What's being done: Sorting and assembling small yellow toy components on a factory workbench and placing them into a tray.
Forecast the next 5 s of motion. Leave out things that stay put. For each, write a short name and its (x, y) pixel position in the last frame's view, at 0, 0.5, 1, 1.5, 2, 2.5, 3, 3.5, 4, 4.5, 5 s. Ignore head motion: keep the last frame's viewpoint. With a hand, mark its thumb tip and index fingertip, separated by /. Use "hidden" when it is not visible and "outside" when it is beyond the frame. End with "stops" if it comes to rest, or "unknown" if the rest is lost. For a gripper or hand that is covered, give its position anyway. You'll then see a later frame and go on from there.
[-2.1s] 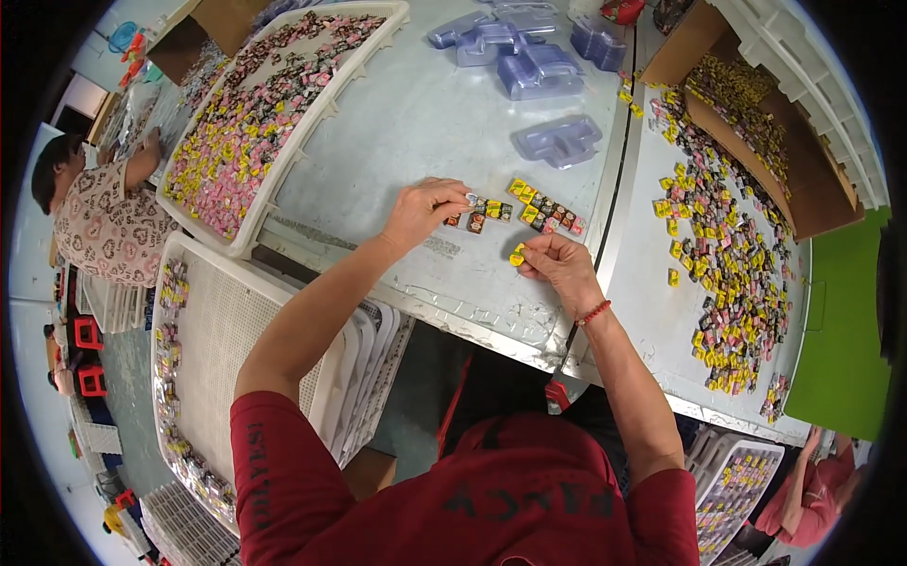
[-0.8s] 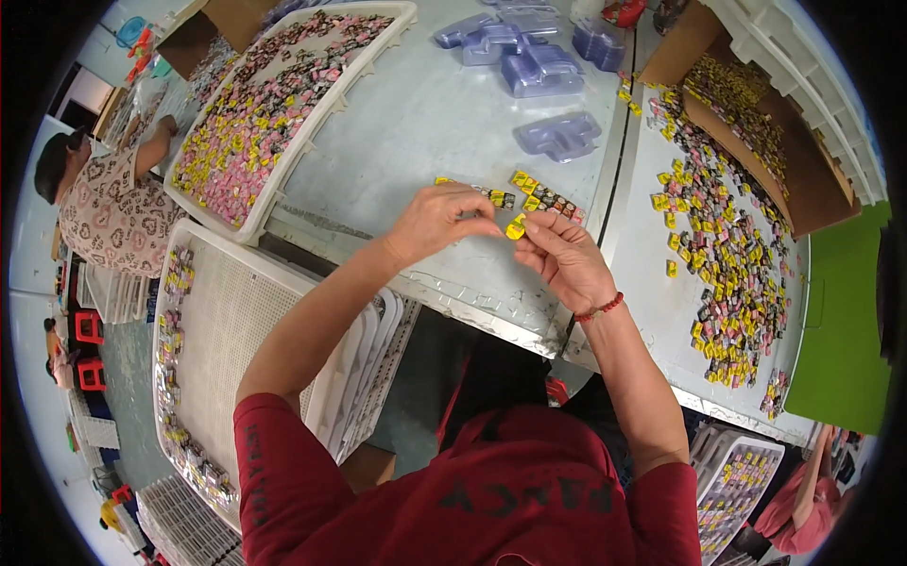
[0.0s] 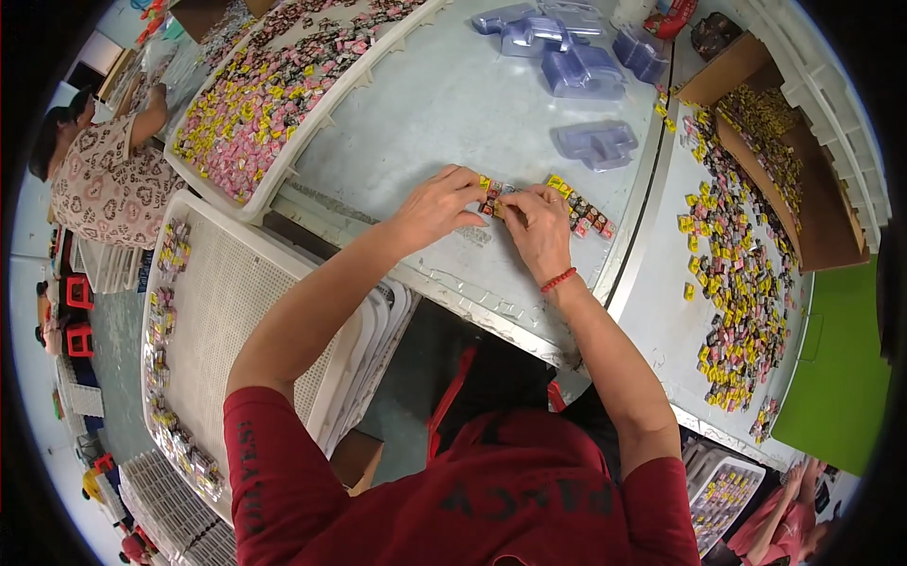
blister tray filled with colorful packets: (581, 209) (581, 209) (581, 209) (581, 209) (591, 211) (584, 210) (584, 212) (507, 194) stops
clear plastic blister tray: (595, 144) (595, 144) (595, 144) (595, 144) (595, 144) (595, 144) (595, 144) (595, 144) (595, 144) (587, 129) (576, 130)
left hand: (477, 223)/(481, 199) (477, 222)/(479, 200) (479, 223)/(480, 198) (476, 223)/(479, 197) (495, 245)/(509, 193) (481, 184)/(485, 165) (479, 172)/(479, 161) (453, 141)/(449, 131) (496, 150)/(494, 145) (594, 157)/(584, 149) (589, 145)/(581, 141)
right hand: (504, 209)/(505, 200) (503, 208)/(509, 202) (500, 210)/(506, 201) (518, 205)/(516, 197) (553, 232)/(584, 193) (566, 222)/(593, 185) (601, 202)/(601, 204) (526, 179)/(527, 179) (539, 242)/(543, 226) (610, 323)/(616, 311) (607, 330)/(614, 319)

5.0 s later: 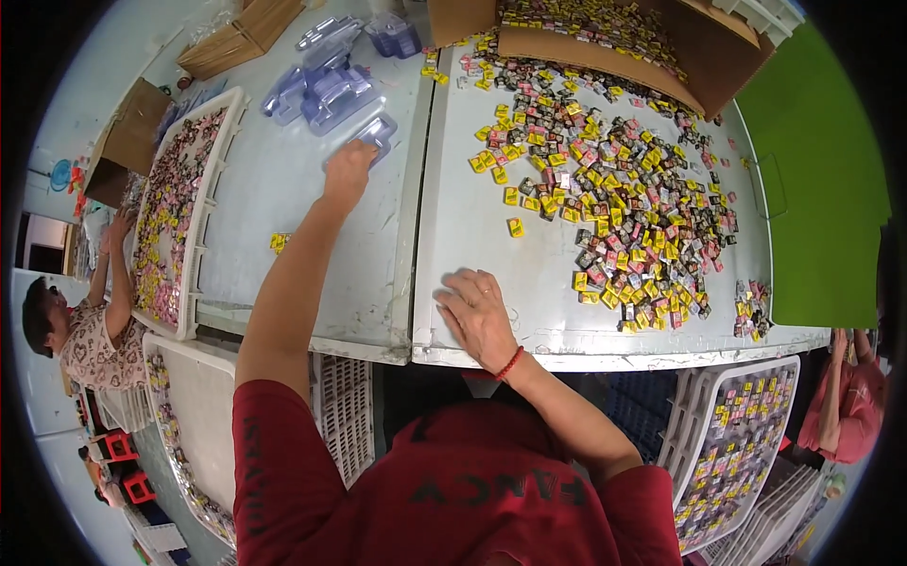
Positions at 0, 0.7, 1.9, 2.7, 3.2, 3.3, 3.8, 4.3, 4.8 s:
clear plastic blister tray: (366, 144) (369, 162) (496, 303) stops
bunch of pink and grey toy packets: hidden hidden (507, 218) (523, 223) (526, 209) (529, 208) (537, 204) stops
left hand: (376, 152)/(372, 152) (396, 162)/(396, 162) (496, 229)/(496, 210) (508, 232)/(517, 214) (510, 218)/(516, 202) (513, 219)/(518, 203) (527, 219)/(525, 196) (534, 223)/(531, 194) (536, 217)/(537, 194)
right hand: (447, 308)/(443, 296) (530, 190)/(544, 167) (542, 219)/(545, 209) (544, 232)/(548, 217) (542, 223)/(549, 215) (542, 225)/(550, 215) (547, 203)/(557, 194) (564, 216)/(564, 195) (563, 200)/(563, 183)

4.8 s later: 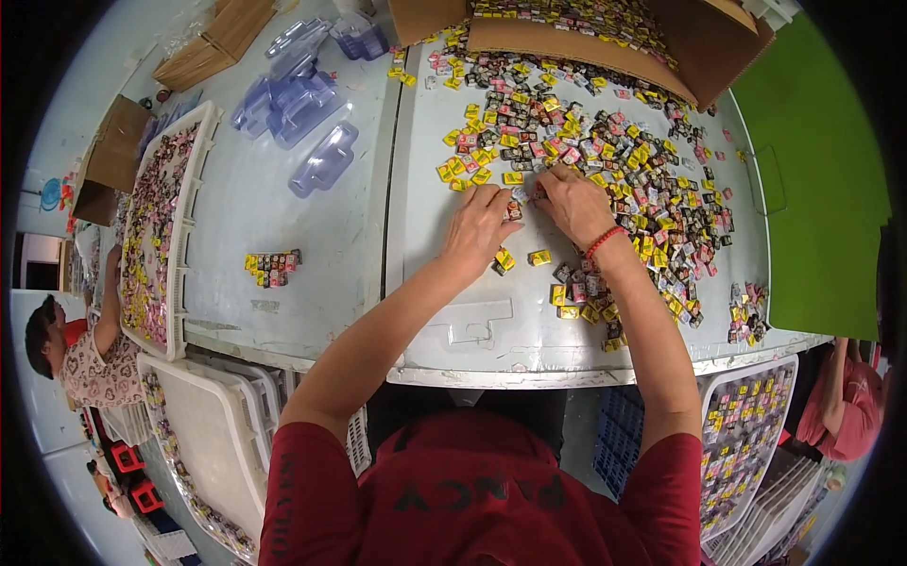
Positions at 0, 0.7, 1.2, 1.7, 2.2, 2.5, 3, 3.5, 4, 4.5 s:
bunch of pink and grey toy packets: (514, 208) (503, 195) (500, 200) (504, 207) (510, 198) (483, 281) (469, 305) (483, 299) (483, 297) (466, 303)
left hand: (511, 224)/(511, 199) (496, 213)/(496, 190) (497, 219)/(493, 190) (494, 222)/(493, 198) (499, 211)/(500, 192) (468, 293)/(471, 275) (455, 320)/(458, 309) (463, 323)/(463, 297) (469, 333)/(472, 301) (493, 259)/(499, 240)
right hand: (541, 203)/(540, 184) (520, 203)/(519, 177) (520, 206)/(510, 175) (525, 215)/(517, 191) (522, 205)/(518, 184) (502, 283)/(496, 265) (483, 319)/(478, 297) (496, 313)/(493, 289) (494, 313)/(495, 297) (516, 250)/(525, 247)

